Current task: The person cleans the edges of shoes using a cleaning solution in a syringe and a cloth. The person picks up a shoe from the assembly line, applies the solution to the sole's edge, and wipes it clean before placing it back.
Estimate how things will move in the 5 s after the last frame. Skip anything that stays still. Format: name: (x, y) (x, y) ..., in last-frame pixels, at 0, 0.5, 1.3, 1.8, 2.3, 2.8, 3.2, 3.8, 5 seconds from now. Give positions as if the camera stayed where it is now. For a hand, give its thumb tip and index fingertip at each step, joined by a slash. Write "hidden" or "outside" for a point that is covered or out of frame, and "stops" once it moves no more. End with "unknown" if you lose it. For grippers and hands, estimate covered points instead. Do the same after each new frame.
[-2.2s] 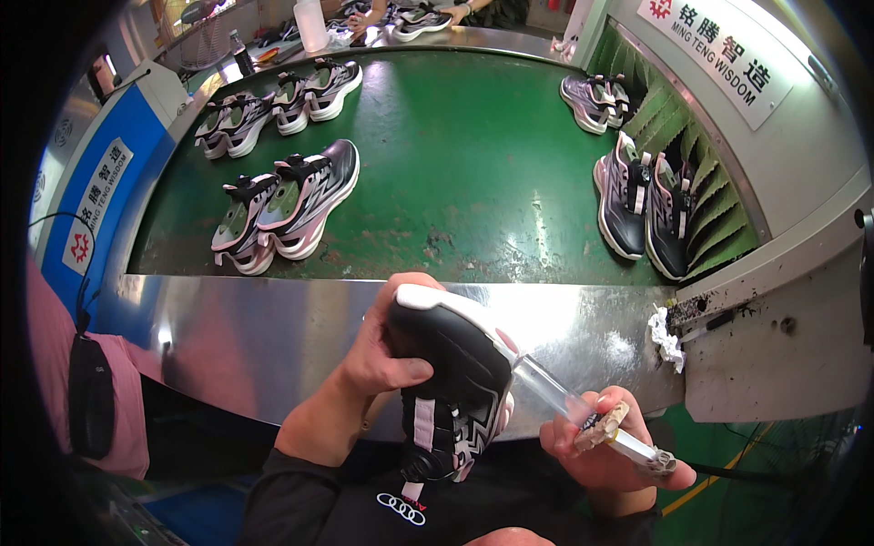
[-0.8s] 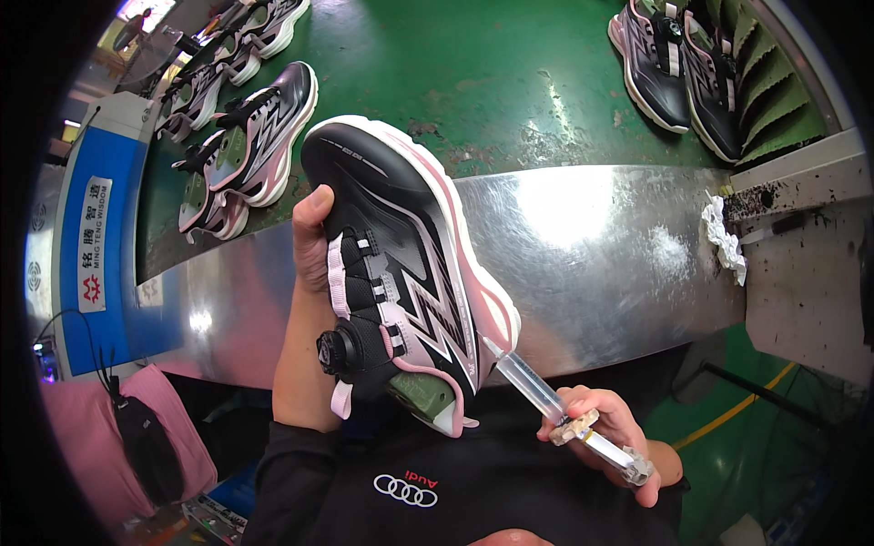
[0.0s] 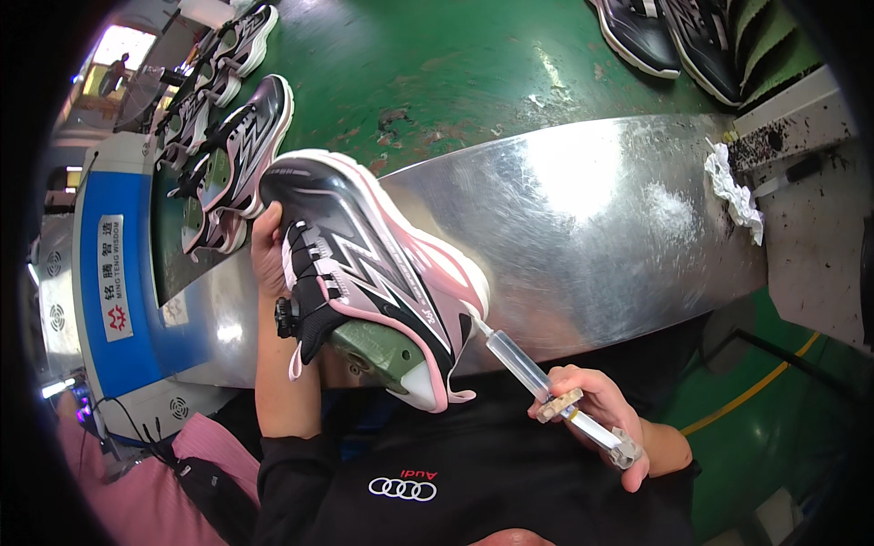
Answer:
clear plastic syringe: (546, 393) (522, 378) (505, 393) (504, 410) (560, 485) (619, 508) (606, 486) (576, 453) (656, 260)
black and pink sneaker: (371, 280) (354, 298) (374, 329) (395, 318) (410, 309) (437, 286) (451, 273) (453, 246) (539, 50)
left hand: (271, 202)/(308, 177) (256, 294)/(275, 270) (306, 398)/(316, 346) (370, 431)/(399, 362) (423, 421)/(470, 361) (504, 376)/(542, 337) (529, 355)/(555, 306) (529, 330)/(571, 295) (528, 129)/(538, 110)
right hand: (634, 495)/(550, 379) (586, 491)/(514, 366) (554, 511)/(501, 380) (558, 545)/(502, 396) outside/(554, 475) outside/(618, 505) outside/(597, 505) (514, 529)/(556, 476) (587, 326)/(661, 248)

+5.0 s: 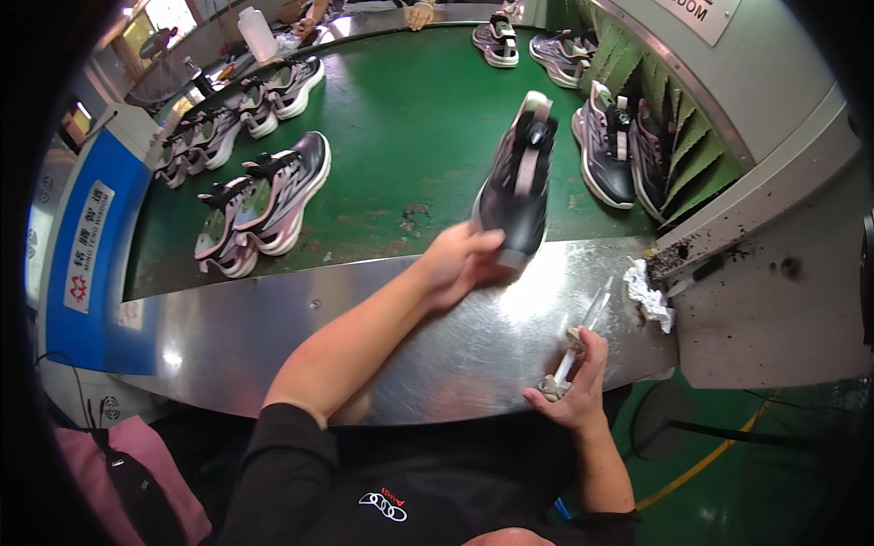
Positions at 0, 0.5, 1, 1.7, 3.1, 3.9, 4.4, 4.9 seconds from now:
clear plastic syringe: (578, 341) (575, 334) (575, 336) (595, 366) (499, 397) (512, 388) (511, 394) (503, 429)
black and pink sneaker: (516, 184) (572, 155) stops
black and pink sneaker: (287, 194) (287, 194) (306, 185) (377, 310) (371, 378) (369, 351) (372, 319) (374, 320)
left hand: (498, 244)/(506, 231) (268, 253)/(257, 242) (284, 204)/(270, 183) (328, 240)/(336, 232) (378, 376)/(370, 292) (359, 340)/(360, 258) (333, 283)/(375, 247) (321, 254)/(363, 231)
right hand: (523, 391)/(581, 332) (521, 394)/(579, 329) (515, 389)/(575, 330) (558, 429)/(605, 347) (674, 484)/(505, 373) (648, 478)/(527, 371) (624, 472)/(517, 375) (595, 506)/(503, 413)

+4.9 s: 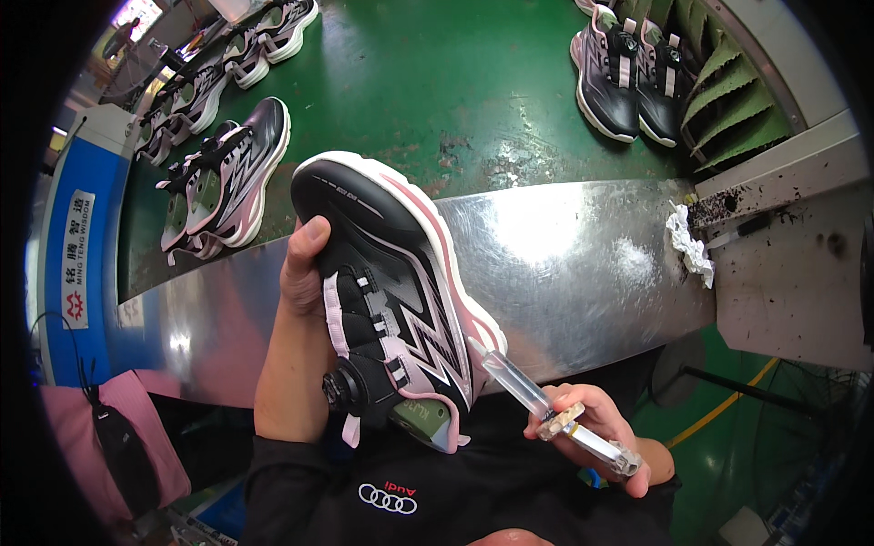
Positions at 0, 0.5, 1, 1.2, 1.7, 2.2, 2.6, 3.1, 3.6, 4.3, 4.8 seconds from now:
clear plastic syringe: (552, 414) (552, 434) (547, 422) (541, 411) (514, 416) (507, 426) (512, 436) (558, 492) (617, 501) (578, 473) (566, 458)
black and pink sneaker: (393, 300) (395, 300) (379, 311) (365, 324) (359, 340) (384, 364) (409, 349) (417, 342) (453, 319) (470, 294) (473, 277)
left hand: (313, 217)/(365, 179) (313, 200)/(361, 180) (291, 219)/(326, 204) (264, 252)/(290, 238) (253, 346)/(264, 336) (302, 433)/(312, 383) (357, 455)/(378, 393) (406, 450)/(448, 395) (504, 404)/(533, 358) (537, 360)/(563, 330) (537, 354)/(568, 329)
right hand: (647, 496)/(552, 394) (635, 512)/(556, 422) (619, 501)/(546, 413) (609, 496)/(536, 404) (560, 509)/(506, 406) (548, 521)/(501, 416) (557, 539)/(504, 425) outside/(545, 481) outside/(611, 499) outside/(573, 485) (510, 522)/(554, 475)

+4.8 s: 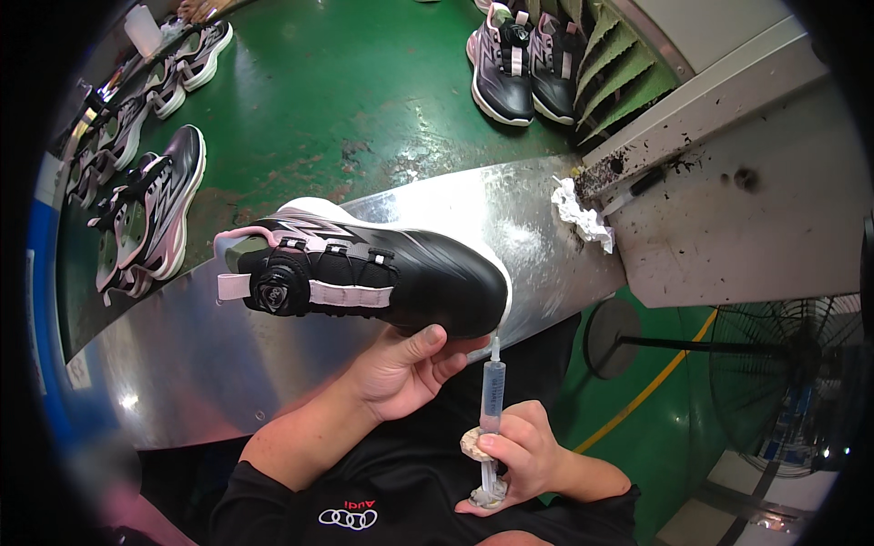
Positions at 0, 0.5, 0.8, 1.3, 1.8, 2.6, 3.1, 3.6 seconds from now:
clear plastic syringe: (490, 426) (550, 422) (529, 273) (512, 261) (511, 260) (531, 296) (538, 315) (519, 346)
black and pink sneaker: (362, 270) (368, 275) (324, 308) (470, 70) stops
black and pink sneaker: (164, 205) (164, 205) (164, 205) (164, 205) (183, 184) (304, 276) (325, 266) (347, 320)
left hand: (431, 329)/(460, 303) (428, 341)/(454, 311) (320, 408)/(339, 354) (414, 156)/(420, 158) (163, 254)/(144, 235) (269, 348)/(231, 283) (293, 182)/(283, 172) (306, 317)/(286, 226)
right hand: (459, 501)/(480, 442) (486, 486)/(554, 438) (476, 337)/(525, 270) (466, 318)/(514, 254) (467, 321)/(512, 254) (504, 365)/(532, 279) (551, 391)/(548, 281) (681, 428)/(528, 312)

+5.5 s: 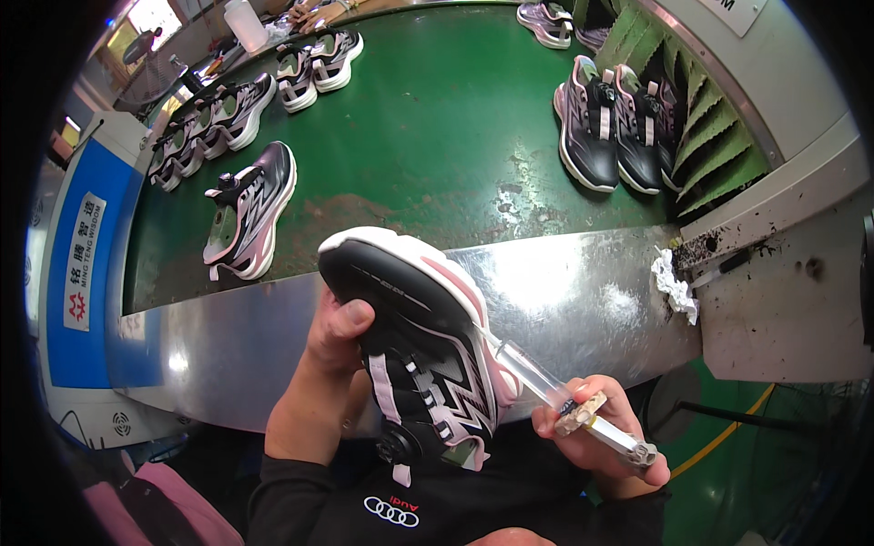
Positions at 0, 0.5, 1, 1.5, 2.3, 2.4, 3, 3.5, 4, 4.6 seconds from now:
clear plastic syringe: (569, 404) (555, 438) (558, 450) (548, 436) (512, 441) (514, 442) (541, 480) (602, 518) (608, 518) (565, 505)
black and pink sneaker: (417, 348) (412, 334) (409, 333) (380, 351) (386, 379) (394, 382) (422, 373) (453, 367) (480, 358) (477, 344)
left hand: (367, 312)/(418, 250) (332, 256)/(380, 229) (327, 240)/(367, 224) (285, 269)/(316, 264) (304, 436)/(310, 388) (315, 447)/(323, 396) (396, 477)/(430, 426) (482, 455)/(514, 426) (522, 422)/(546, 393) (526, 410)/(548, 387)
right hand: (673, 483)/(574, 387) (644, 510)/(560, 425) (632, 520)/(562, 441) (609, 511)/(543, 430) (549, 533)/(503, 435) (551, 535)/(507, 435) outside/(533, 472) outside/(596, 517) outside/(614, 522) outside/(560, 521)

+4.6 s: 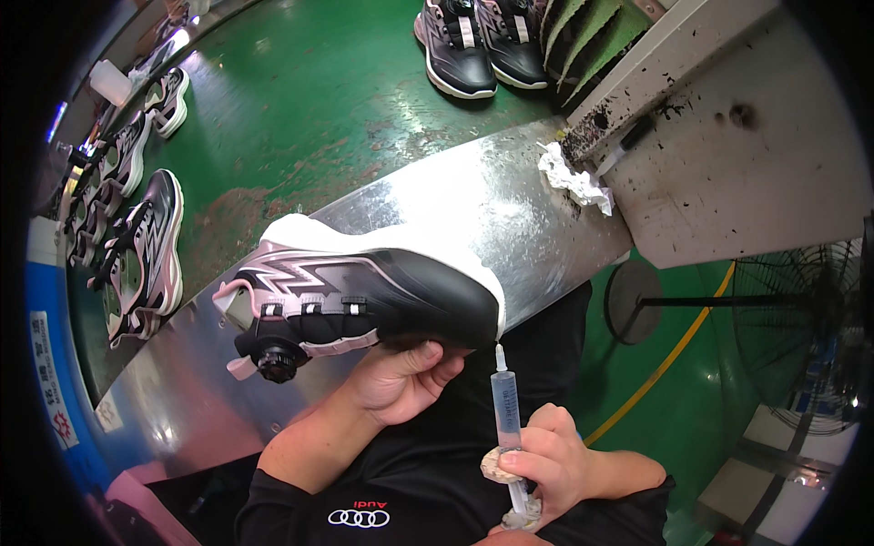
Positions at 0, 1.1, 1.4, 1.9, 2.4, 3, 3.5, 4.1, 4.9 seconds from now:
clear plastic syringe: (509, 440) (554, 329) (518, 315) (548, 276) (531, 297) (569, 274) (586, 260) (590, 289) (434, 365)
black and pink sneaker: (358, 293) (311, 323) (329, 186) (396, 52) stops
black and pink sneaker: (143, 253) (143, 253) (143, 253) (143, 253) (165, 230) (217, 277) (268, 284) (260, 327) (262, 390)
left hand: (431, 347)/(448, 317) (340, 426)/(361, 363) (326, 254)/(342, 215) (179, 305)/(164, 298) (165, 268)/(141, 255) (202, 351)/(166, 314) (214, 234)/(221, 224) (234, 268)/(244, 203) (308, 370)/(269, 280)
right hand: (492, 526)/(502, 459) (508, 414)/(552, 334) (495, 374)/(512, 295) (544, 350)/(538, 275) (539, 368)/(524, 296) (637, 321)/(556, 254) (661, 284)/(593, 242) (712, 368)/(589, 252) (698, 408)/(416, 345)

